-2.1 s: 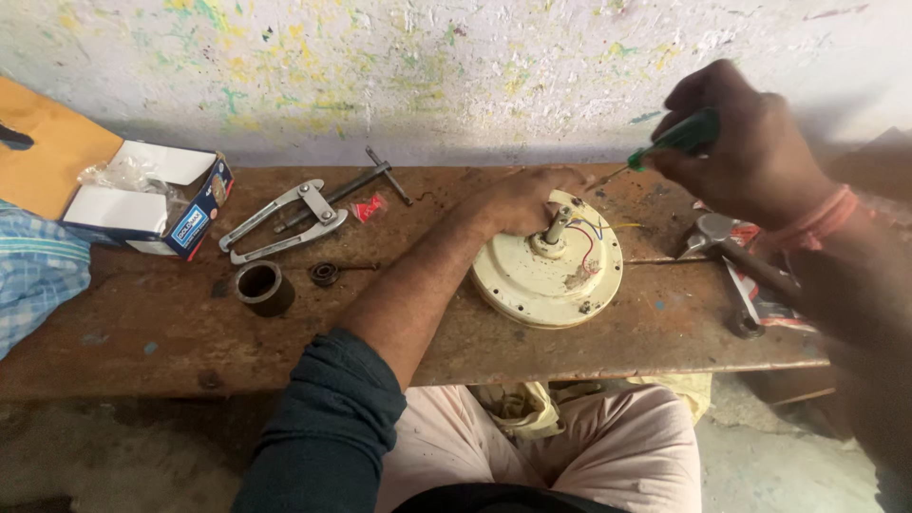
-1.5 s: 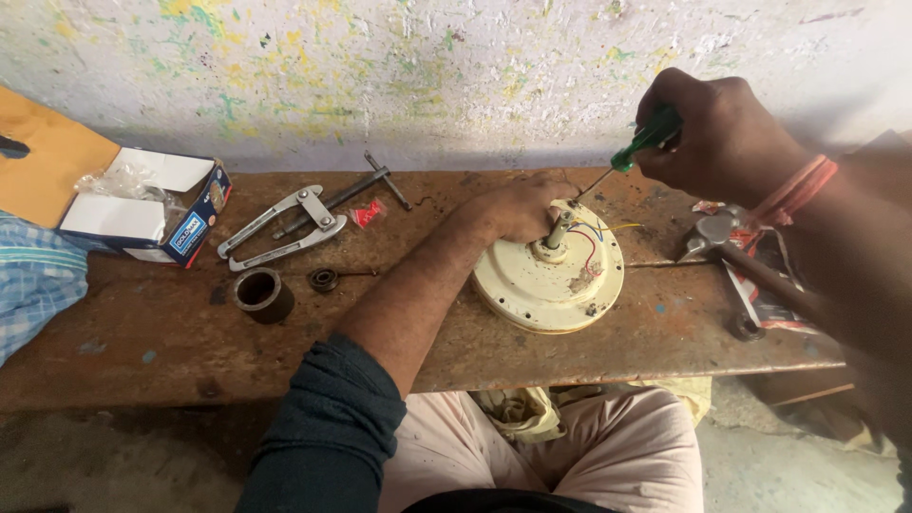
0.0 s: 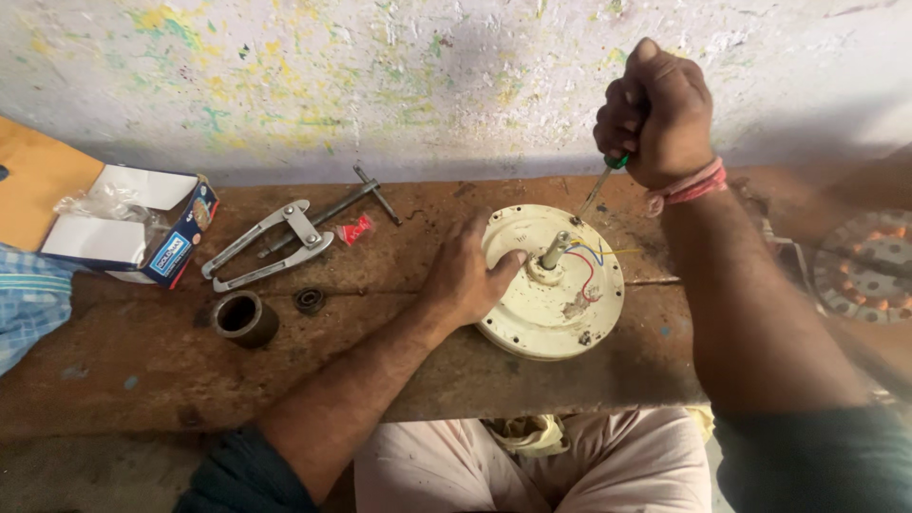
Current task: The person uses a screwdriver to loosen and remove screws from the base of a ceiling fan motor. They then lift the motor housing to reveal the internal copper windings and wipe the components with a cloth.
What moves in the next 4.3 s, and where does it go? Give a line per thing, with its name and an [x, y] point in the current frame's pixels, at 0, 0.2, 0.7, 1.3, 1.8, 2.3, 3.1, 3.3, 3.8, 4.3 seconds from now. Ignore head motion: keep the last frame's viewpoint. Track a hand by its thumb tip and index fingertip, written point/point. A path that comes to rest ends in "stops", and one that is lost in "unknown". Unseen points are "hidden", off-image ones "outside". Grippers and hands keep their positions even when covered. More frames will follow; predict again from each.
green-handled screwdriver: [616, 161] [610, 164] [613, 161] [652, 192] [678, 186] [612, 169] [607, 169] [604, 167] [588, 162] [596, 152]
left hand: [522, 259]/[491, 213] [524, 261]/[492, 214] [522, 264]/[487, 215] [516, 290]/[462, 246] [550, 244]/[554, 213] [554, 239]/[566, 203] [557, 235]/[566, 200] [552, 236]/[548, 192] [533, 241]/[502, 225] [533, 246]/[497, 229]
right hand: [654, 44]/[646, 100] [636, 43]/[636, 101] [646, 39]/[634, 92] [652, 173]/[680, 135] [687, 164]/[717, 127] [616, 153]/[631, 121] [610, 152]/[629, 122] [612, 99]/[598, 109] [600, 56]/[606, 110] [618, 32]/[614, 82]

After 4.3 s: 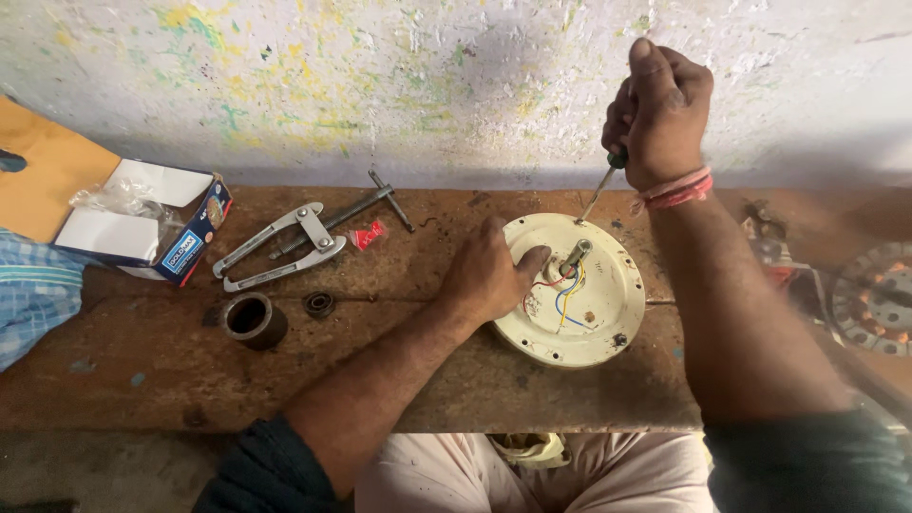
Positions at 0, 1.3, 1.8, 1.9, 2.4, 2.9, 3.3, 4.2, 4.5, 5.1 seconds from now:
left hand: [546, 252]/[509, 234] [547, 256]/[502, 219] [543, 256]/[507, 236] [544, 257]/[507, 237] [546, 258]/[506, 234] [570, 240]/[579, 214] [568, 240]/[574, 212] [567, 242]/[530, 226] [575, 243]/[526, 230] [577, 249]/[528, 236]
right hand: [645, 38]/[637, 89] [605, 58]/[580, 96] [636, 32]/[617, 84] [632, 30]/[614, 81] [642, 44]/[631, 89] [657, 52]/[621, 115] [669, 39]/[627, 107] [625, 37]/[609, 91] [638, 28]/[619, 79] [638, 36]/[628, 85]

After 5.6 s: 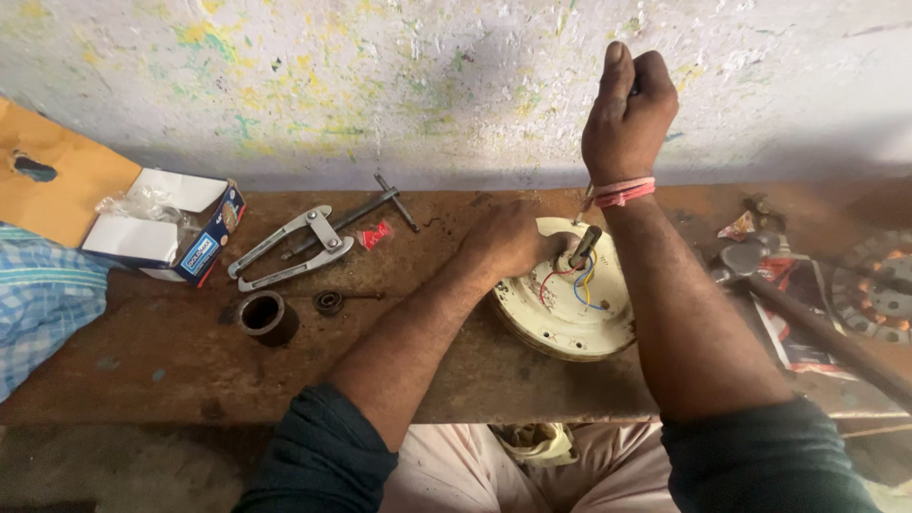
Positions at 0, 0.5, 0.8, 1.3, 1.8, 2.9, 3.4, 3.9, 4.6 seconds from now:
green-handled screwdriver: [589, 191] [584, 205] [599, 156] [596, 163] [595, 184] [718, 212] [658, 283] stops
cream ceiling fan motor: [570, 288] [572, 286] [571, 284] [570, 292] [574, 294] [574, 299] [571, 307] [570, 304] [580, 303]
left hand: [572, 246]/[538, 232] [574, 243]/[530, 219] [575, 243]/[529, 201] [574, 247]/[534, 221] [575, 251]/[534, 224] [564, 244]/[536, 214] [634, 222]/[621, 234] [651, 182]/[646, 148] [628, 260]/[635, 224]
right hand: [620, 48]/[622, 95] [623, 50]/[621, 91] [613, 61]/[593, 106] [621, 50]/[606, 90] [618, 54]/[617, 89] [758, 256]/[757, 255] [670, 310]/[680, 308] [639, 318]/[658, 315] [642, 319]/[663, 312]

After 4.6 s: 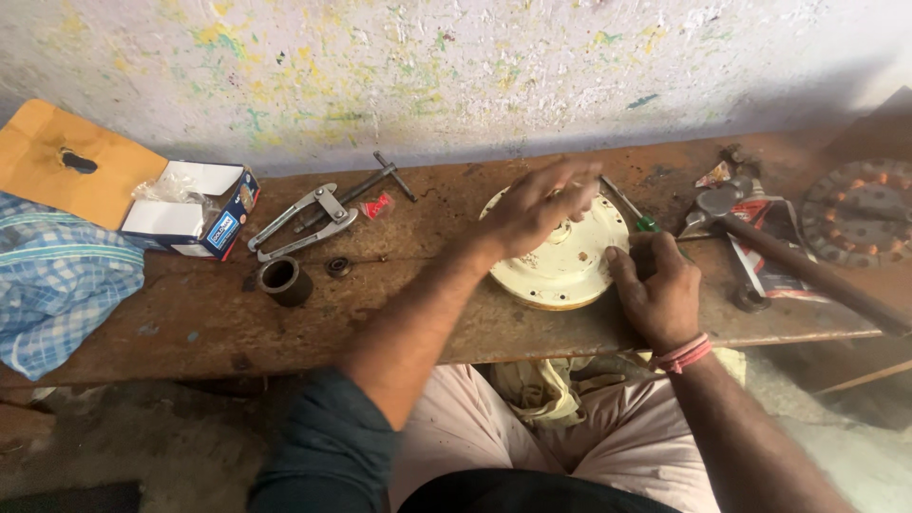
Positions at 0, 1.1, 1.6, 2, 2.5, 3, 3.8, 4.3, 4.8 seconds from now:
cream ceiling fan motor: [556, 242] [555, 246] [558, 243] [554, 245] [552, 245] [558, 236] [520, 207] [537, 223] [549, 218]
left hand: [590, 193]/[600, 165] [512, 198]/[536, 211] [521, 174]/[484, 135] [484, 237]/[460, 227] [587, 164]/[559, 147] [631, 162]/[615, 172] [599, 109]/[581, 121] [618, 133]/[601, 143] [646, 148]/[634, 156]
right hand: [614, 252]/[634, 244] [615, 254]/[636, 246] [612, 255]/[637, 249] [614, 256]/[639, 250] [614, 253]/[634, 245] [646, 175]/[636, 172] [573, 317]/[554, 324] [600, 260]/[585, 272] [602, 193]/[605, 188]

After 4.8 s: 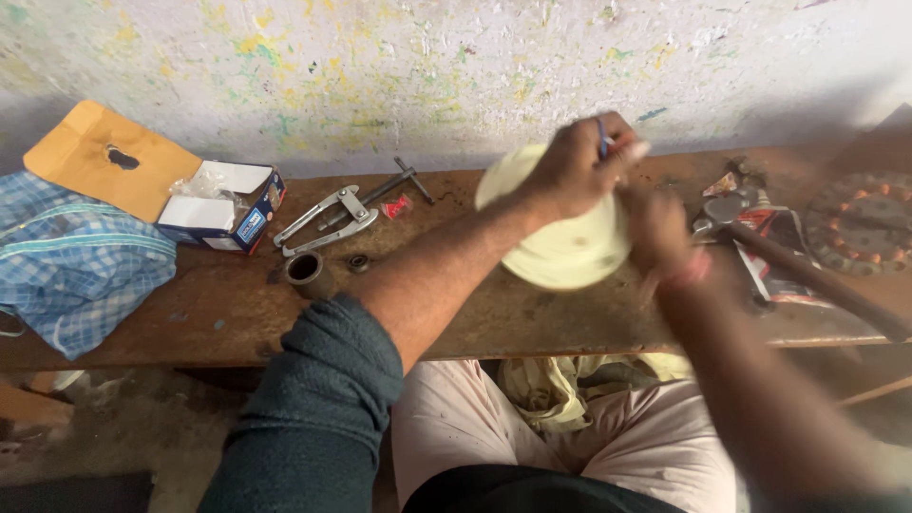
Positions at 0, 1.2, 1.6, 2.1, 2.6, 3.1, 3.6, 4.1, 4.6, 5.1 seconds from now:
cream ceiling fan motor: [553, 217] [596, 228] [560, 215] [592, 234] [528, 210] [536, 211] [539, 211] [553, 232] stops
left hand: [644, 149]/[634, 156] [654, 38]/[655, 82] [587, 30]/[593, 70] [636, 36]/[644, 76] [583, 75]/[576, 106] [605, 109]/[587, 136] [591, 114]/[574, 139] [596, 146]/[583, 170] [558, 221]/[579, 184] [554, 214]/[565, 179]
right hand: [605, 195]/[608, 190] [539, 275]/[571, 221] [575, 257]/[659, 199] [578, 241]/[559, 211] [659, 213]/[593, 211] [587, 171]/[577, 163] [586, 276]/[576, 276] [598, 271]/[598, 263] stops

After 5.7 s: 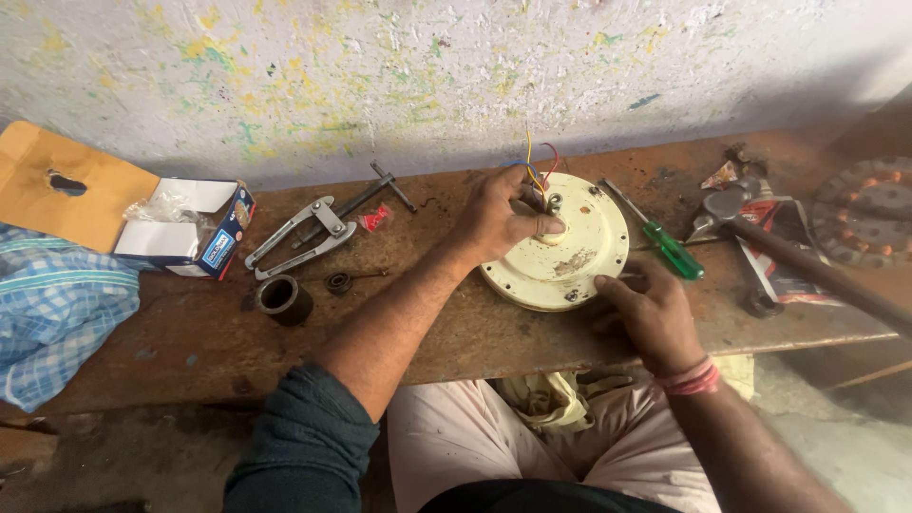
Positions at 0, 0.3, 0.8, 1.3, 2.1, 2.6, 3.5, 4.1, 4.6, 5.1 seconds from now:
cream ceiling fan motor: [554, 242] [544, 241] [544, 240] [541, 241] [543, 244] [543, 246] [542, 244] [547, 243] [525, 197] [545, 198]
left hand: [562, 228]/[547, 195] [502, 194]/[485, 188] [519, 203]/[508, 205] [516, 200]/[510, 206] [515, 202]/[512, 202] [517, 202]/[509, 204] [514, 203]/[511, 191] [523, 208]/[523, 210] [527, 196]/[490, 165] [547, 211]/[540, 162]
right hand: [603, 281]/[617, 261] [574, 239]/[588, 196] [538, 203]/[576, 202] [553, 200]/[529, 176] [532, 195]/[591, 216] [557, 215]/[557, 193] [562, 215]/[554, 196] [560, 215]/[605, 217] [577, 224]/[599, 225] [648, 220]/[635, 248]

